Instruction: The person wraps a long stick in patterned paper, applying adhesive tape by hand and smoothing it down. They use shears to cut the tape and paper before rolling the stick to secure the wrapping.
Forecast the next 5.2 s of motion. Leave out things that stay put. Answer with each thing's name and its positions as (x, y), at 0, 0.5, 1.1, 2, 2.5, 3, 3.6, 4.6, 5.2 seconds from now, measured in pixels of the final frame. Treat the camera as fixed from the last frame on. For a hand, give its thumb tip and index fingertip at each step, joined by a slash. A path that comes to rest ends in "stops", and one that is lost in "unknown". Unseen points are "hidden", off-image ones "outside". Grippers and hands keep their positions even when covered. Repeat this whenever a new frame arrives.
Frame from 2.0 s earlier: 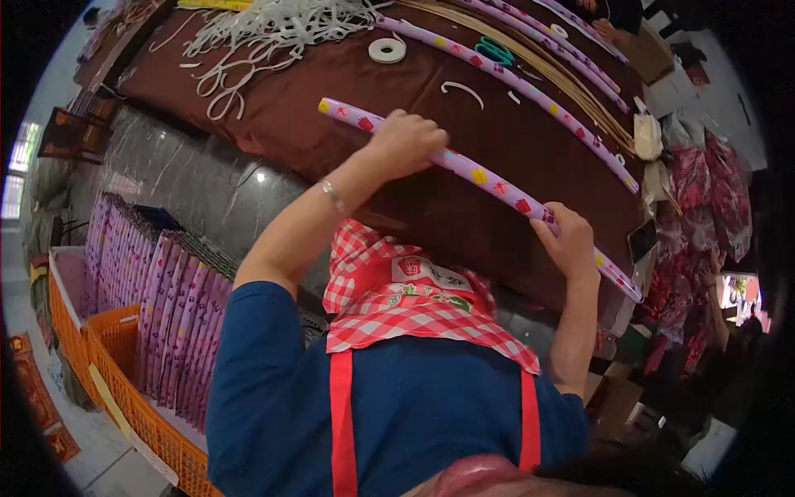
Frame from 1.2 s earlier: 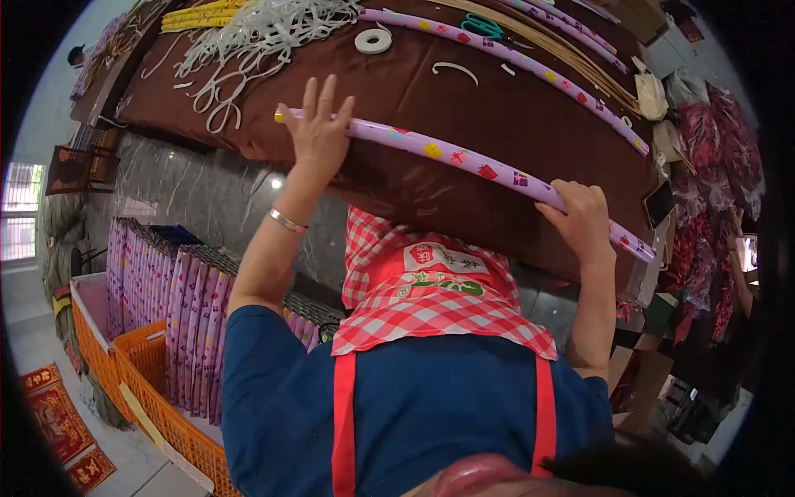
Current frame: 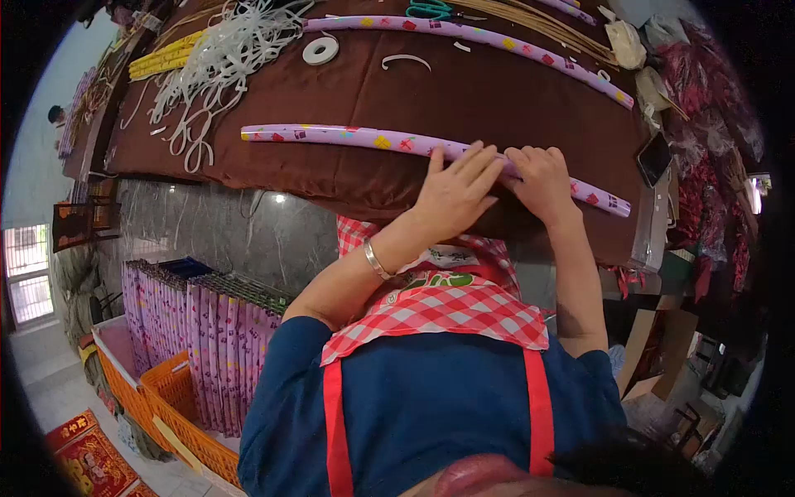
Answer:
purple patterned paper-wrapped stick: (429, 145) (423, 145) (479, 153) (448, 143) (451, 145) (453, 144) (450, 143) (461, 145) (426, 137)
left hand: (488, 203)/(496, 162) (305, 149)/(273, 124) (378, 150)/(360, 115) (417, 150)/(424, 126) (458, 156)/(469, 142) (454, 173)/(466, 163) (438, 153)/(441, 141) (442, 155)/(454, 131) (359, 139)/(365, 118)
right hand: (505, 172)/(510, 157) (500, 175)/(509, 155) (498, 167)/(510, 152) (524, 177)/(535, 157) (524, 179)/(535, 160) (524, 179)/(535, 158) (524, 178)/(534, 157) (497, 174)/(503, 143) (532, 179)/(544, 152)

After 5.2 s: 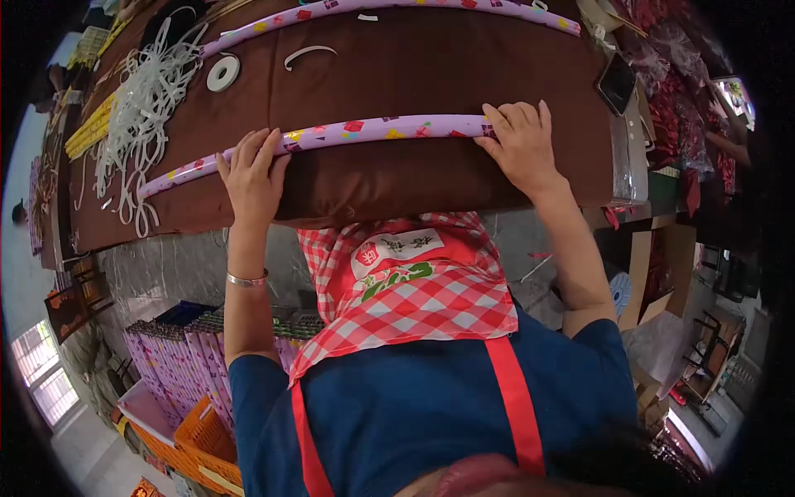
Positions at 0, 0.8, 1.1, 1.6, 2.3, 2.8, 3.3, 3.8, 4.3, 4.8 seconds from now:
purple patterned paper-wrapped stick: (348, 130) (346, 130) (346, 130) (340, 132) (332, 132) (339, 131) (347, 131) (350, 131) (299, 136) (305, 137)
left hand: (281, 155)/(279, 132) (391, 141)/(402, 127) (395, 147)/(404, 128) (480, 164)/(486, 122) (428, 173)/(400, 114) (364, 143)/(354, 110) (360, 141)/(357, 114) (363, 141)/(356, 112) (392, 149)/(375, 106) (233, 149)/(214, 131)
right hand: (481, 140)/(486, 107) (478, 137)/(485, 104) (477, 137)/(486, 104) (486, 134)/(485, 103) (477, 135)/(486, 102) (478, 138)/(488, 102) (387, 161)/(395, 106) (503, 150)/(530, 107) (415, 134)/(413, 103) (427, 131)/(429, 106)

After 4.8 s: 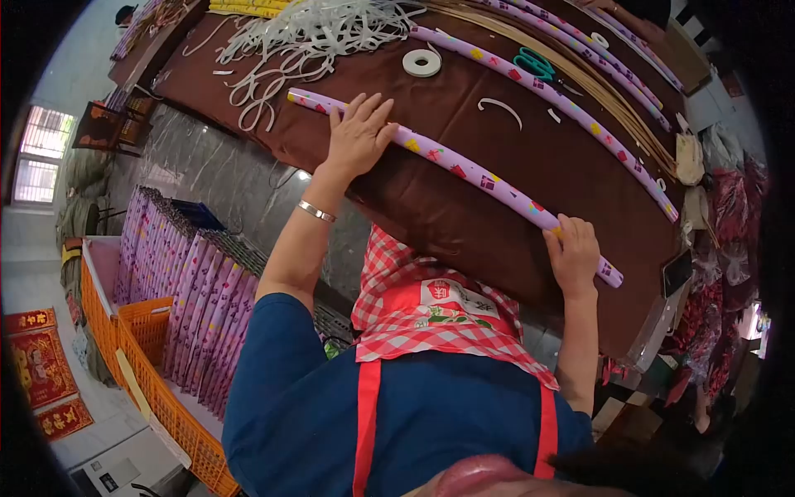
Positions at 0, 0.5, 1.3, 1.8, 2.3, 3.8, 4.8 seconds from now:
purple patterned paper-wrapped stick: (462, 170) (465, 178) (478, 188) stops
left hand: (394, 129)/(388, 101) (368, 124)/(368, 116) (423, 179)/(432, 163) (424, 179)/(426, 171) (484, 220)/(493, 184) (366, 170)/(371, 150) (325, 150)/(313, 124)
right hand: (546, 233)/(560, 216) (562, 244)/(574, 224) (554, 232)/(567, 216) stops

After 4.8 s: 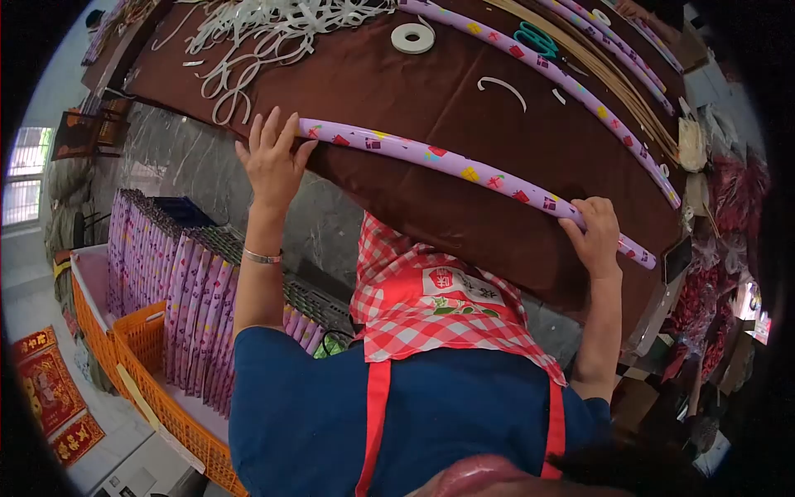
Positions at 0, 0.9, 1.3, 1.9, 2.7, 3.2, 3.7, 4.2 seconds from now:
left hand: (309, 140)/(294, 113) (298, 117)/(282, 112) (308, 149)/(292, 129) (305, 155)/(286, 133) (338, 164)/(280, 148) (340, 154)/(278, 146) (356, 160)/(279, 151) (347, 157)/(274, 153)
right hand: (562, 220)/(575, 204) (561, 221)/(575, 204) (565, 230)/(580, 211) stops

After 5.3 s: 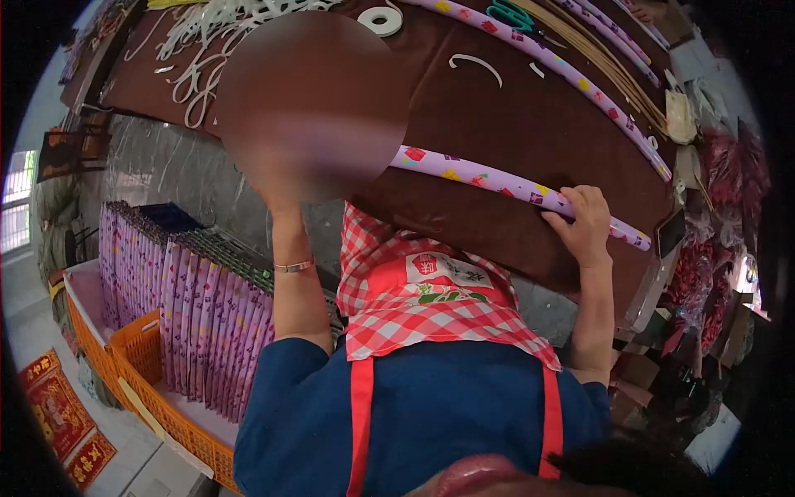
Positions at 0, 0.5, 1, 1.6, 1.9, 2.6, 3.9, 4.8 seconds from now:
purple patterned paper-wrapped stick: (466, 171) (520, 96) (531, 39) (537, 20) (548, 37) stops
purple patterned paper roll: (168, 311) (168, 311) (168, 311) (168, 311) (168, 311) (174, 319) (262, 279) (543, 131)
left hand: (283, 133)/(249, 134) (262, 168)/(258, 163) (290, 224)/(287, 221) (297, 283)/(292, 281) (287, 314)/(285, 312) (205, 269)/(193, 267) (301, 193)/(309, 169) unknown
right hand: (548, 211)/(564, 191) (588, 155)/(605, 143) (591, 99)/(600, 88) (557, 90)/(573, 72) (547, 113)/(553, 98) (429, 224)/(424, 186) (384, 250)/(385, 208) (614, 238)/(631, 238)

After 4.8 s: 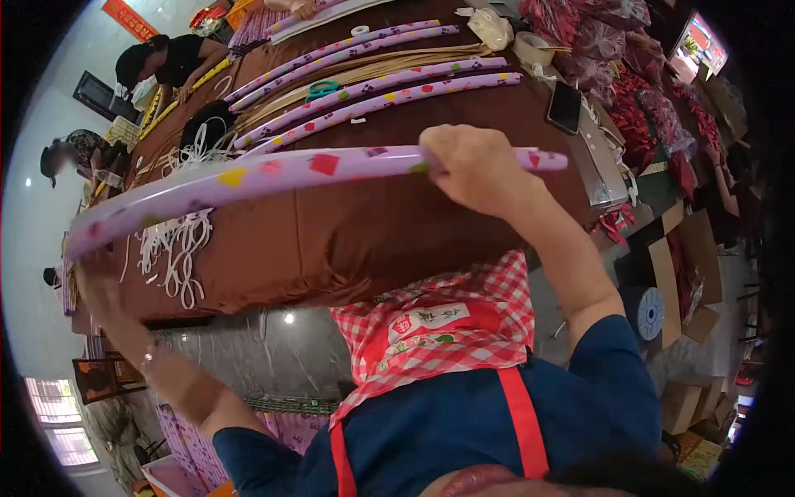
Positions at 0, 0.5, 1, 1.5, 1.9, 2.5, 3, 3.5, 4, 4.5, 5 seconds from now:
purple patterned paper roll: (317, 166) (346, 175) (361, 167) (357, 160) (359, 159) (396, 159) (388, 189) (324, 217) (307, 211) (328, 209) (339, 202)
white tape roll: (255, 175) (255, 175) (255, 175) (255, 175) (255, 175) (255, 175) (255, 175) (255, 175) (255, 175) (256, 174) (241, 186)
left hand: (90, 253)/(91, 247) (314, 201)/(305, 173) (319, 212)/(317, 191) (316, 202)/(307, 194) (310, 199)/(305, 191) (321, 212)/(307, 205) (327, 248)/(309, 234) (319, 236)/(303, 224) (306, 215)/(297, 206) (272, 181)/(260, 173) (245, 185)/(245, 195)
right hand: (427, 165)/(432, 150) (445, 173)/(449, 149) (451, 185)/(453, 162) (467, 176)/(464, 159) (461, 176)/(463, 163) (439, 188)/(455, 168) (428, 222)/(441, 196) (429, 214)/(439, 202) stops

